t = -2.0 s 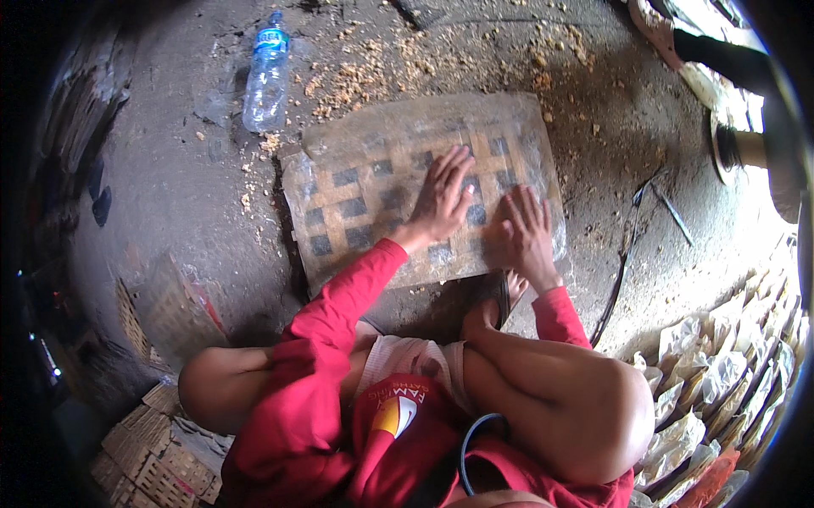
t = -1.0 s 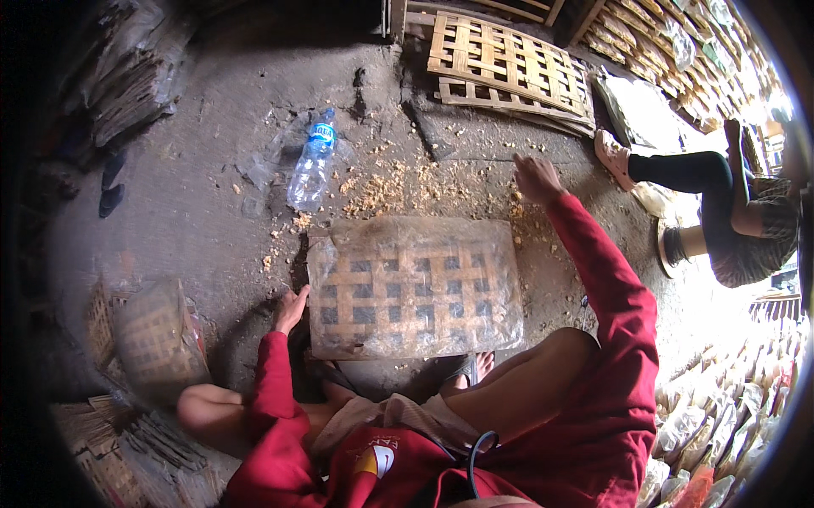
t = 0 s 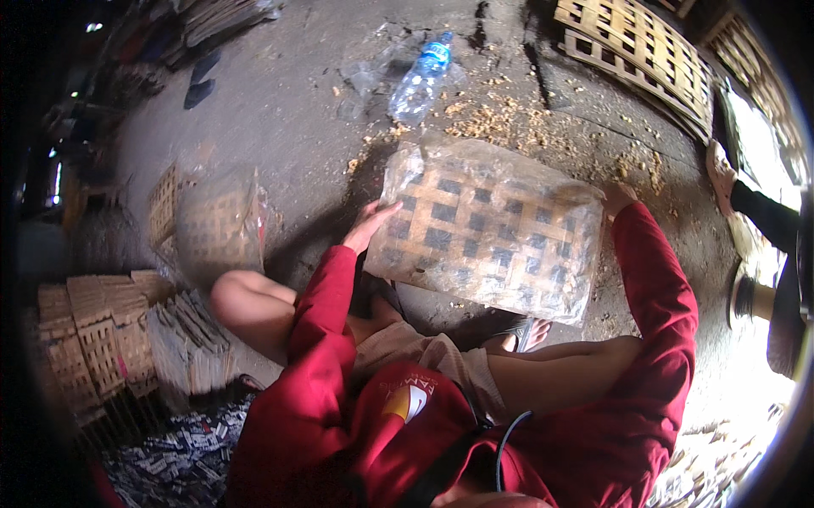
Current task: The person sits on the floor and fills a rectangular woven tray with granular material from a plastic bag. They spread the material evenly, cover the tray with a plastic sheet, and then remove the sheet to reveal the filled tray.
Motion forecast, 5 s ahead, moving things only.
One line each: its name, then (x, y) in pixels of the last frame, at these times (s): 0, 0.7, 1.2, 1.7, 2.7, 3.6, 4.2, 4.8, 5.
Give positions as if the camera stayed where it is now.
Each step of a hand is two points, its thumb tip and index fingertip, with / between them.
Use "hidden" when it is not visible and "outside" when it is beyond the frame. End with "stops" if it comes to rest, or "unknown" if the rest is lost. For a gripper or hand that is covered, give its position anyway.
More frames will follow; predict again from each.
woven bamboo tray covered with plastic sheet: (486, 232) (389, 207) (180, 157) (185, 257) (206, 223) (209, 208) stops
bare woven bamboo lattice tray: (642, 51) (642, 51) (642, 51) (642, 51) (642, 51) (642, 51) (642, 51) (649, 53) (657, 57)
left hand: (401, 206)/(399, 202) (299, 175)/(314, 162) (165, 223)/(173, 210) (210, 296)/(208, 292) (221, 224)/(224, 223) (446, 47)/(438, 60) (457, 139)/(446, 126) (399, 157)/(395, 147) (395, 159)/(393, 148)
right hand: (597, 198)/(601, 193) (654, 167)/(658, 159) (658, 170)/(663, 162) (648, 130)/(652, 122) (640, 170)/(645, 168) (616, 147)/(617, 147) (632, 90)/(640, 76) (618, 61)/(628, 51) (624, 65)/(632, 56)

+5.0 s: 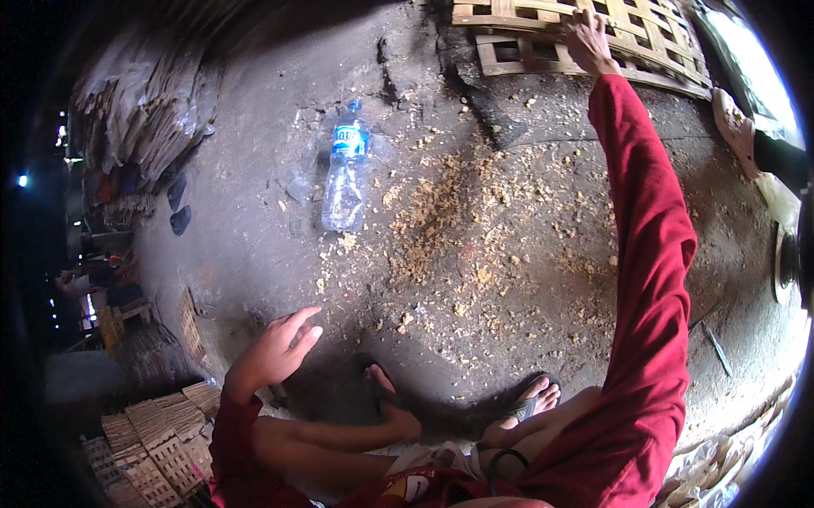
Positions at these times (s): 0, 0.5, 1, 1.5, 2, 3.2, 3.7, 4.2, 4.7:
bare woven bamboo lattice tray: (598, 18) outside (551, 35) (412, 376) (409, 395) (395, 391) (404, 383) (395, 389) (386, 404)
left hand: (317, 332)/(317, 311) (309, 351)/(309, 329) (245, 334)/(239, 295) (345, 204)/(308, 112) (411, 252)/(406, 231) (444, 281)/(408, 265) (438, 278)/(412, 257) (423, 279)/(401, 270) (423, 291)/(394, 276)
right hand: (565, 37)/(570, 21) (596, 0)/outside outside (476, 197)/(478, 159) (459, 297)/(466, 247) (467, 331)/(474, 320) (587, 306)/(596, 309) (580, 385)/(590, 383) (457, 348)/(475, 329)

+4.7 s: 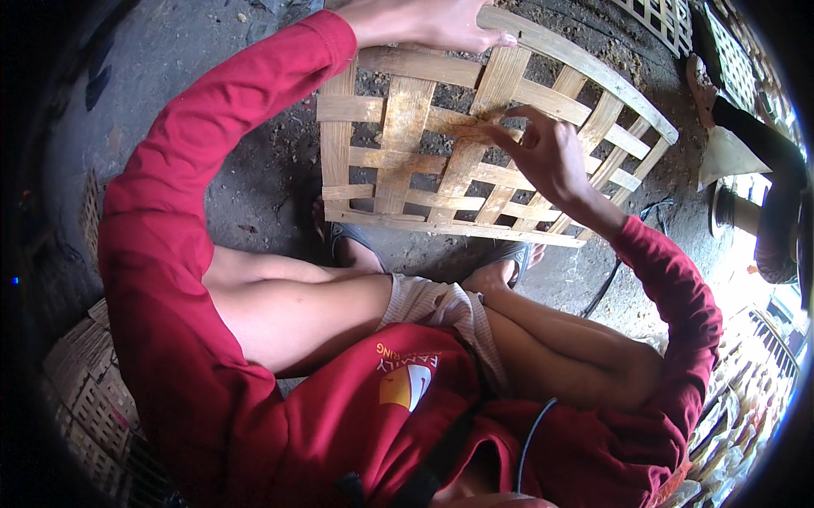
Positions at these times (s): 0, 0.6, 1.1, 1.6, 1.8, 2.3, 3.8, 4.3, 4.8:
left hand: (501, 35)/(454, 23) (508, 40)/(477, 33) (505, 37)/(491, 25) (512, 41)/(466, 22) (514, 41)/(464, 24) (513, 36)/(465, 21) (513, 35)/(468, 23) (519, 37)/(478, 18) (514, 39)/(475, 28)
right hand: (493, 133)/(504, 121) (508, 130)/(503, 123) (488, 207)/(502, 205) (490, 129)/(465, 99) (493, 117)/(471, 106) (481, 113)/(483, 107) (523, 137)/(512, 118) (508, 119)/(510, 114) (504, 130)/(507, 124)

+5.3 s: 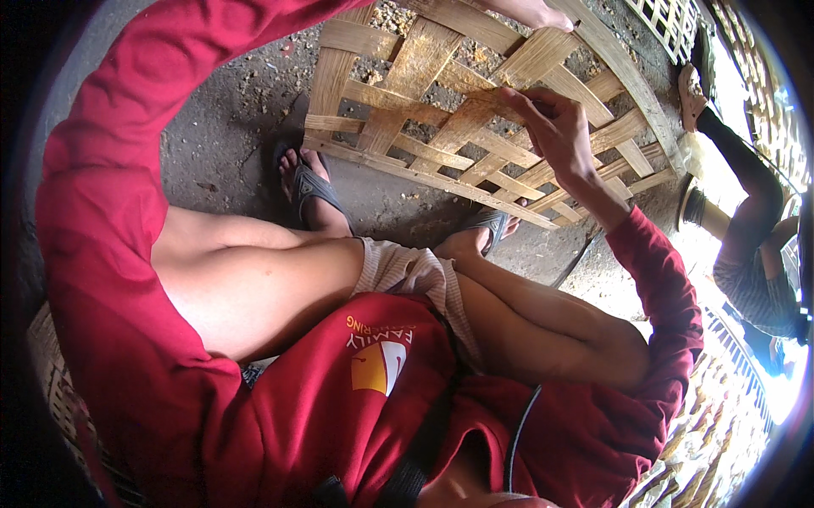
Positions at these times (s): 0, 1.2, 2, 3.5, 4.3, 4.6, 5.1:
bare woven bamboo lattice tray: (481, 99) (481, 103) (488, 101) (565, 60) (558, 56) (532, 44) (522, 15)
left hand: (545, 11)/outside (550, 17)/outside (550, 15)/outside (512, 8)/outside outside outside outside
right hand: (512, 99)/(507, 98) (525, 113)/(527, 107) (485, 142)/(496, 137) (592, 55)/(613, 51) (592, 55)/(613, 67) (590, 61)/(609, 66) (626, 76)/(640, 58)

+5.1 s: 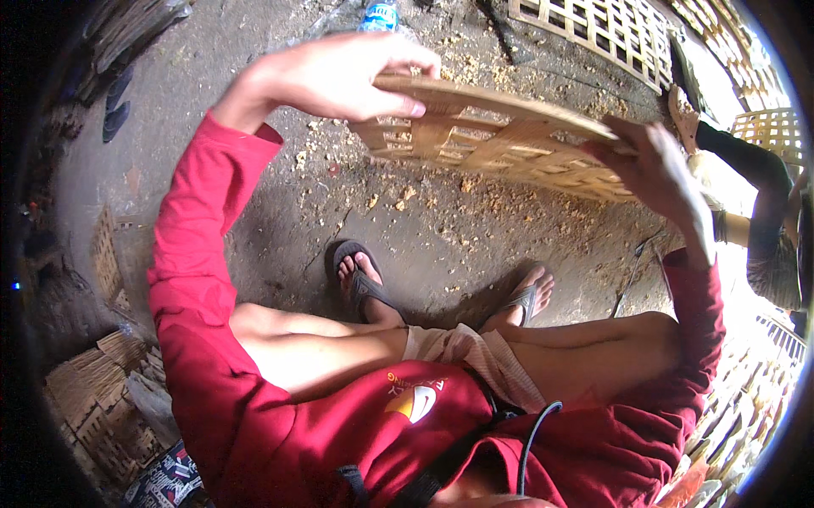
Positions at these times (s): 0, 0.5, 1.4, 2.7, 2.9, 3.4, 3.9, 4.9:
bare woven bamboo lattice tray: (496, 137) (509, 144) (483, 103) (497, 138) (476, 226) (478, 252) stops
left hand: (411, 115)/(423, 89) (399, 115)/(431, 82) (383, 64)/(392, 36) (381, 120)/(392, 107) (381, 263)/(390, 218) (421, 193)/(410, 180) (459, 188)/(458, 184) (428, 156)/(437, 149)
right hand: (588, 152)/(600, 127) (615, 173)/(626, 138) (563, 96)/(559, 77) (572, 153)/(588, 138) (556, 259)/(564, 230) (538, 340)/(530, 309) (540, 341)/(532, 306) (544, 328)/(543, 322)

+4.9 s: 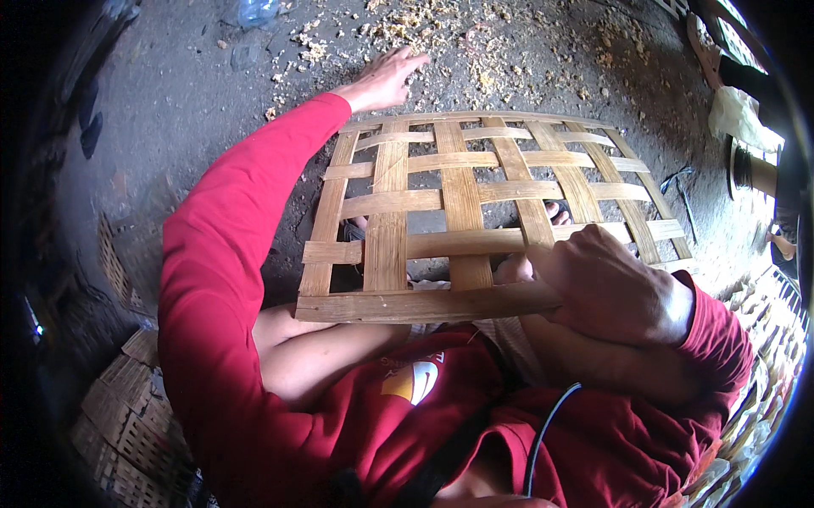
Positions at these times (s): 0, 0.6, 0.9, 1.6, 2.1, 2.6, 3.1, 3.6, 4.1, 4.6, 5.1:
bare woven bamboo lattice tray: (478, 201) (479, 197) (478, 197) (482, 194) (482, 195) (460, 173) (510, 80) (516, 64) (501, 62) (508, 62) (551, 63)
left hand: (413, 86)/(422, 76) (472, 121)/(465, 116) (483, 116)/(502, 112) (493, 110)/(492, 108) (512, 130)/(509, 124) (501, 79)/(495, 80) (389, 27)/(391, 14) (462, 12)/outside (458, 55)/(497, 48) (472, 70)/(471, 57) (458, 59)/(459, 53)
right hand: (559, 293)/(558, 285) (556, 292)/(551, 278) (559, 300)/(550, 276) (555, 300)/(547, 276) (559, 303)/(547, 274) (593, 208)/(597, 159) (612, 65)/(631, 45) (597, 26)/(622, 2) (595, 23)/(618, 8) (596, 29)/(624, 14) (580, 24)/outside

